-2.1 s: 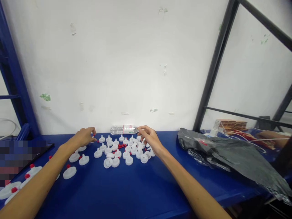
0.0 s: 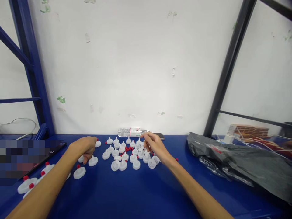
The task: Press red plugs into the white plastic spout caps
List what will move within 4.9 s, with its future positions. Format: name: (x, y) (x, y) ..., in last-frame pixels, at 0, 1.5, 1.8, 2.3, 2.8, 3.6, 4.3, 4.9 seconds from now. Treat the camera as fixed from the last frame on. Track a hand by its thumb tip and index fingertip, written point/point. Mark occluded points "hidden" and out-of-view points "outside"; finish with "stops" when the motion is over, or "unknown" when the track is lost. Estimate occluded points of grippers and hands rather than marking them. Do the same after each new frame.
white plastic spout cap: (93, 161) (93, 161) (94, 161) (95, 160) (95, 154) (93, 153) stops
right hand: (143, 134)/(140, 138) (143, 136)/(140, 141) (142, 136)/(140, 141) (142, 137)/(139, 142) stops

